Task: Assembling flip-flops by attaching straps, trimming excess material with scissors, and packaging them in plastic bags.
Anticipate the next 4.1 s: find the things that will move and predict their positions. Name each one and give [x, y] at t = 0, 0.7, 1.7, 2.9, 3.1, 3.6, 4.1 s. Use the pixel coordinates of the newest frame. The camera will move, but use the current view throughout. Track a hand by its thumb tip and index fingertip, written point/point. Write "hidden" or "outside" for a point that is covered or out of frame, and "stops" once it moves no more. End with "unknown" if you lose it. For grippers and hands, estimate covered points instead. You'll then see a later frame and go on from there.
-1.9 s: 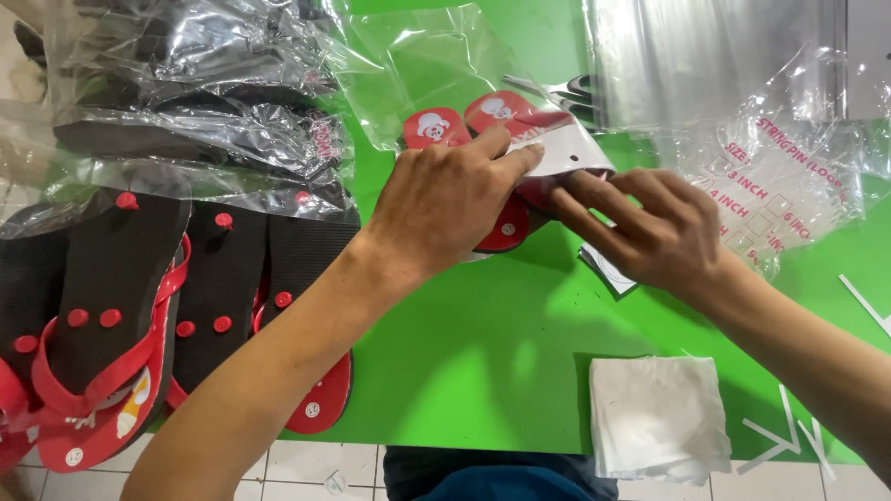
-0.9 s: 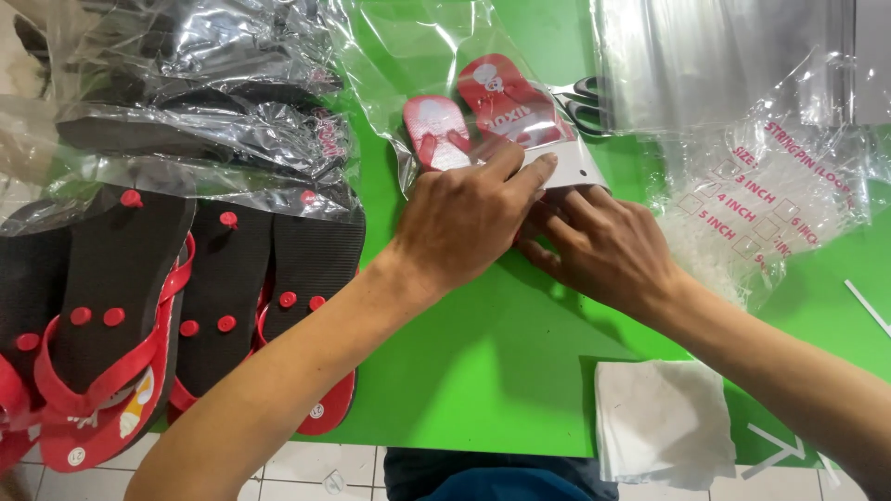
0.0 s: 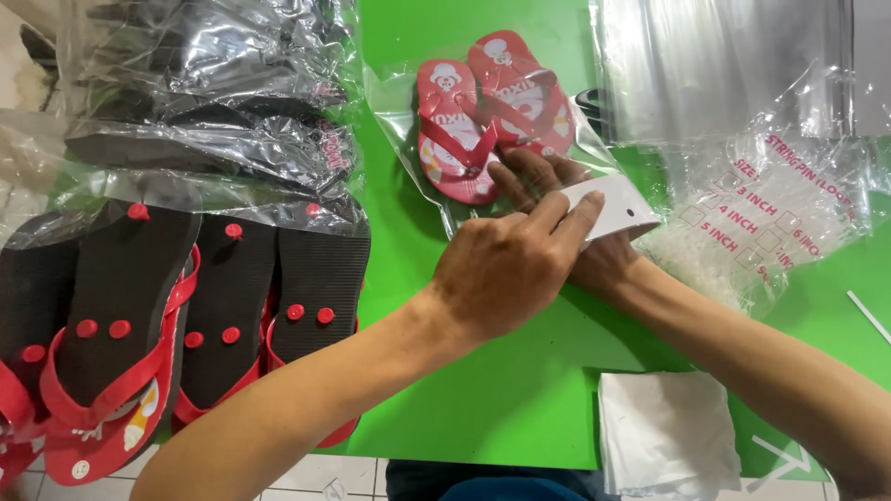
small red flip-flop: [457, 132] [460, 158] [444, 145] stops
small red flip-flop: [521, 97] [537, 114] [530, 118] [521, 108] stops
clear plastic bag with white header: [508, 146] [519, 162] [510, 159] [514, 150] stops
square white logo label: hidden hidden hidden [624, 269] [620, 266] [645, 272] [511, 161]
left hand: [560, 222]/[594, 191] [580, 236]/[607, 208] [571, 240]/[603, 212] [563, 220]/[578, 188] [563, 224]/[576, 188] [567, 212]/[579, 174] [580, 208]/[590, 172]
right hand: [555, 178]/[514, 147] [466, 193]/[463, 163] [536, 195]/[507, 145] [642, 314]/[625, 269] [636, 302]/[624, 278] [652, 295]/[649, 293] [569, 244]/[576, 247]

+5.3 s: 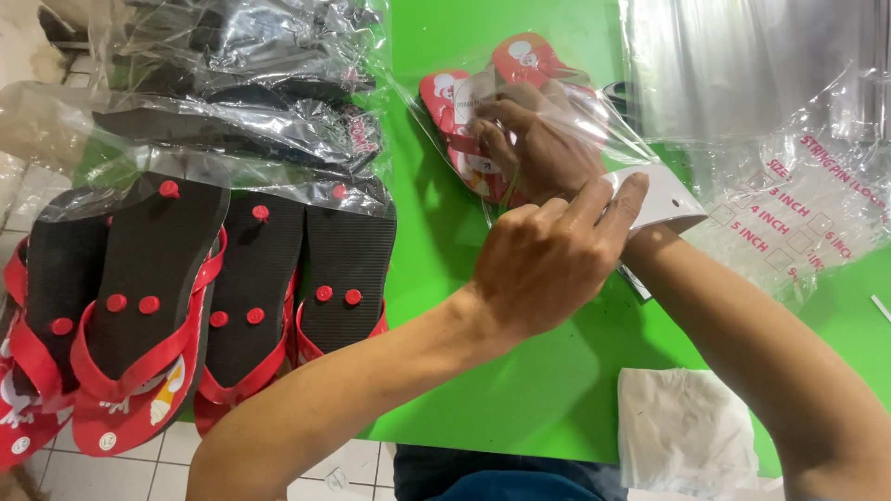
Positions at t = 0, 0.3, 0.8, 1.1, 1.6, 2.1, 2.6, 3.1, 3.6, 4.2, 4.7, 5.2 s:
small red flip-flop: [471, 136] [471, 136] [471, 136] [471, 136] [460, 149] [495, 164] [495, 164] [495, 164] [685, 201] [607, 116] [577, 193] [569, 195]
small red flip-flop: [553, 95] [553, 95] [553, 95] [553, 95] [553, 95] [553, 95] [553, 95] [553, 95] [652, 105] [485, 133] [495, 208] [494, 207]
clear plastic bag with white header: [536, 146] [530, 145] [529, 147] [529, 150] [528, 154] [538, 164] [534, 170] [540, 168] [757, 150] [558, 112] [534, 173] [522, 178]
square white logo label: [471, 103] [457, 109] [450, 113] [450, 113] [434, 96] [488, 99] [488, 99] [488, 99] [579, 210] [570, 223] [568, 266] [568, 258]
left hand: [593, 207]/[632, 168] [592, 210]/[631, 171] [595, 205]/[625, 171] [603, 207]/[629, 174] [601, 215]/[632, 181] [638, 258]/[604, 226] [562, 324]/[567, 247] [551, 354]/[568, 286] [635, 149]/outside [505, 170]/[503, 137] [487, 203]/[427, 144] [537, 245]/[547, 160]
right hand: [480, 128]/[479, 124] [475, 129]/[466, 138] [485, 150]/[467, 116] [478, 170]/[456, 128] [450, 171]/[435, 114] [611, 305]/[630, 300] [591, 310]/[564, 235] [627, 242]/[599, 223] [798, 79]/[864, 46] [745, 104]/[648, 92] [596, 202]/[596, 157] [590, 239]/[605, 144]

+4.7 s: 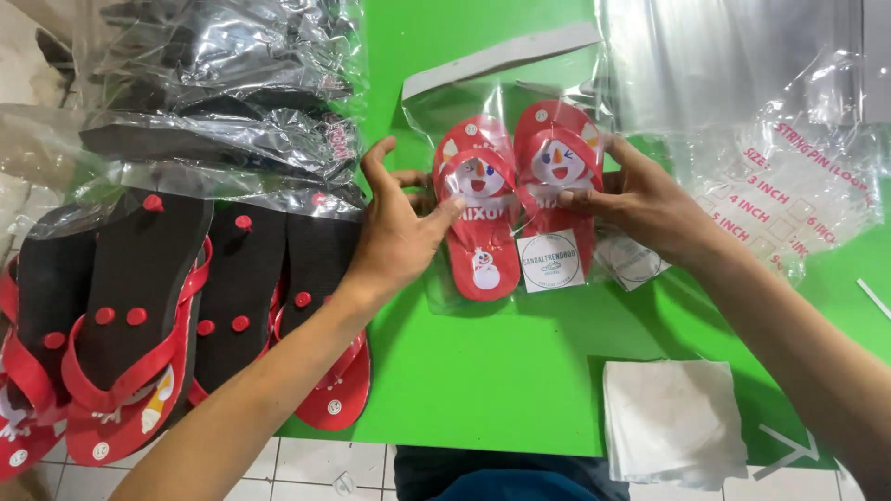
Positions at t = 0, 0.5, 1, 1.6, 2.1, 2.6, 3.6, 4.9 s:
small red flip-flop: [557, 188] [548, 190] [545, 190] [543, 194] [546, 198] [546, 198] [546, 198] [530, 170]
small red flip-flop: [477, 206] [474, 206] [477, 208] [475, 207] [469, 207] [469, 207] [469, 207] [453, 184]
clear plastic bag with white header: [511, 170] [499, 175] [502, 178] [505, 178] [498, 179] [497, 176] [505, 178] [480, 155]
square white logo label: [550, 260] [547, 253] [548, 253] [544, 254] [444, 61] stops
left hand: [465, 202]/[403, 146] [517, 241]/[521, 157] [515, 193]/[511, 144] [496, 187]/[509, 130] [507, 240]/[497, 154] [572, 170]/[560, 103] [591, 121]/[594, 77] [502, 388]/[489, 333]
right hand: [572, 196]/[573, 151] [569, 232]/[578, 138] [569, 168]/[566, 130] [547, 152]/[527, 130] [546, 196]/[544, 114] [612, 226]/[606, 127] [608, 245]/[593, 188] [467, 294]/[447, 221]

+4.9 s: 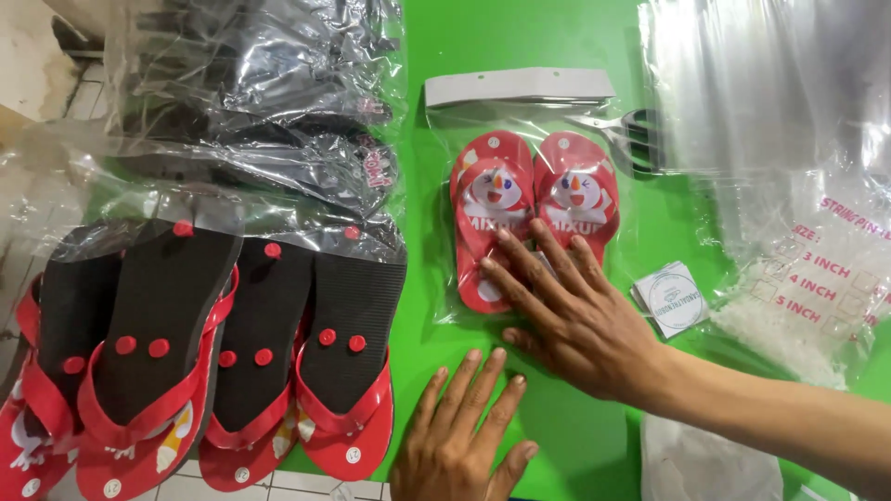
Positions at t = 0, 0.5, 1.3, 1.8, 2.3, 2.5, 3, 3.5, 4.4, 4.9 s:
small red flip-flop: [575, 212] [534, 67] [526, 19] [521, 30] [522, 53] stops
small red flip-flop: [491, 220] [461, 70] [452, 21] [449, 32] [452, 52] stops
clear plastic bag with white header: [526, 195] [499, 53] [489, 13] [487, 25] [491, 59] stops
red flip-flop with black sole: [77, 320] [77, 320] [77, 320] [77, 320] [77, 320] [77, 320] [71, 329] [40, 343] [605, 248] [595, 244]
red flip-flop with black sole: [38, 445] [38, 445] [38, 445] [38, 445] [38, 445] [36, 446] [32, 448] outside [477, 341] [528, 296]
left hand: [537, 440]/[522, 377] [536, 442]/[523, 378] [537, 447]/[524, 380] outside/[486, 461] [220, 421]/[178, 391] [61, 411]/[0, 370] [11, 371]/[51, 356] [18, 402]/[11, 388] [555, 278]/[567, 223] [581, 284]/[568, 184]
right hand: [501, 335]/[486, 259] [473, 151]/[452, 98] [454, 100]/[441, 43] [452, 109]/[442, 47] [415, 283]/[417, 272] [379, 421]/[354, 385] [361, 437]/[317, 379] [394, 422]/[351, 368] [682, 228]/[675, 177] [693, 222]/[647, 200]

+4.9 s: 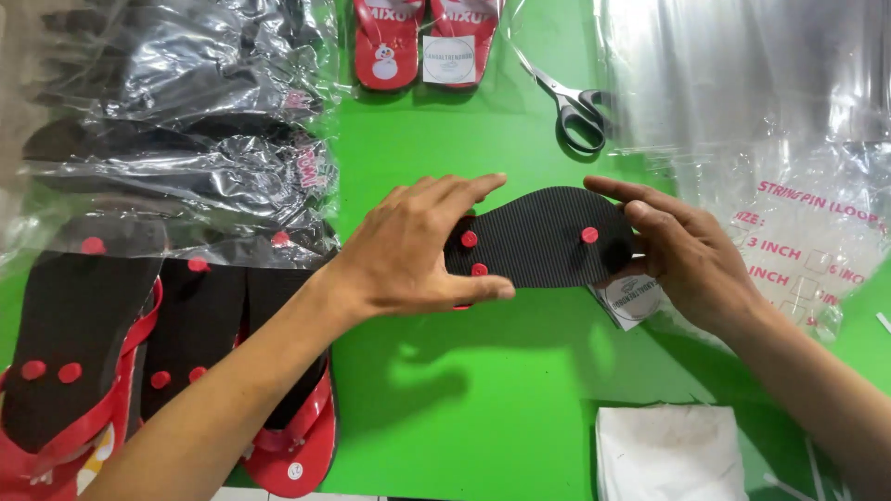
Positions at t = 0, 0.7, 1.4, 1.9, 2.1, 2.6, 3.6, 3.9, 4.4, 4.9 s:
red flip-flop with black sole: [536, 239] [539, 236] [570, 214] [684, 200] [686, 196] [632, 222] [603, 211] [602, 215] [557, 186] [553, 196]
red flip-flop with black sole: [462, 301] [364, 245] [442, 255] [442, 249] [438, 247] [465, 254] [454, 294] stops
left hand: [511, 287]/[500, 179] [485, 307]/[491, 192] [505, 256]/[489, 193] [496, 312]/[467, 197] [467, 294]/[475, 224] [444, 294]/[500, 282] [511, 280]/[494, 261] [502, 267]/[495, 255] [503, 256]/[498, 280] [522, 283]/[490, 177]
right hand: [631, 212]/[591, 189] [629, 236]/[608, 189] [683, 237]/[645, 183] [784, 144]/[766, 142] [792, 124]/[753, 124] [728, 142]/[700, 149] [731, 175]/[689, 177] [720, 193]/[683, 170] [646, 194]/[617, 134] [622, 164]/[587, 113]

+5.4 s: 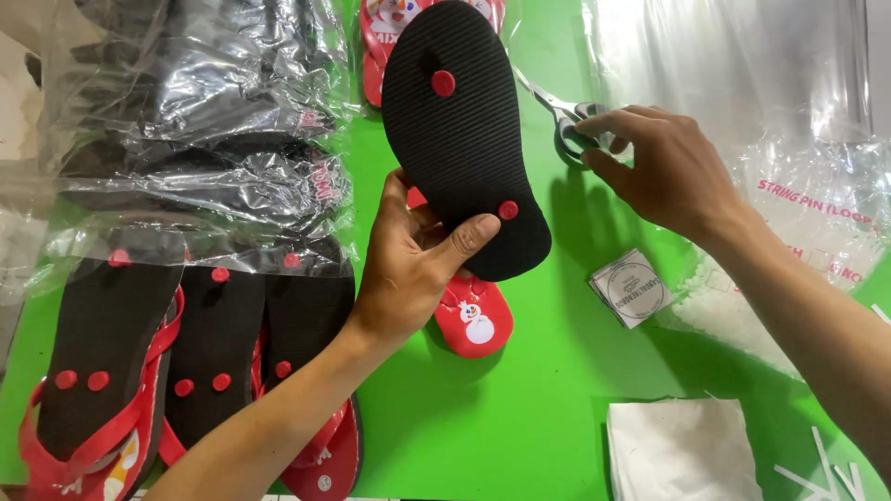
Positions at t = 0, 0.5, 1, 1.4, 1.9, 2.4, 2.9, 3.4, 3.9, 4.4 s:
red flip-flop with black sole: [459, 143] [444, 145] [431, 148] [445, 159] [458, 165] [462, 169] [469, 171] [476, 183] stops
black-handled scissors: [568, 118] [558, 120] [610, 157] [606, 261] [608, 262] [612, 261] [609, 266] stops
left hand: [488, 223]/[452, 167] [482, 221]/[439, 179] [481, 221]/[438, 171] [500, 236]/[470, 183] [506, 242]/[474, 169] [509, 242]/[483, 177] [518, 243]/[504, 188] [521, 252]/[506, 192] stops
right hand: [591, 156]/[583, 127] [571, 142]/[573, 108] [638, 181]/[610, 143] [588, 302]/[606, 237] [591, 287]/[606, 238] [592, 290]/[607, 242] [580, 296]/[609, 250] [582, 283]/[615, 269] [575, 300]/[615, 258] [573, 295]/[611, 265]

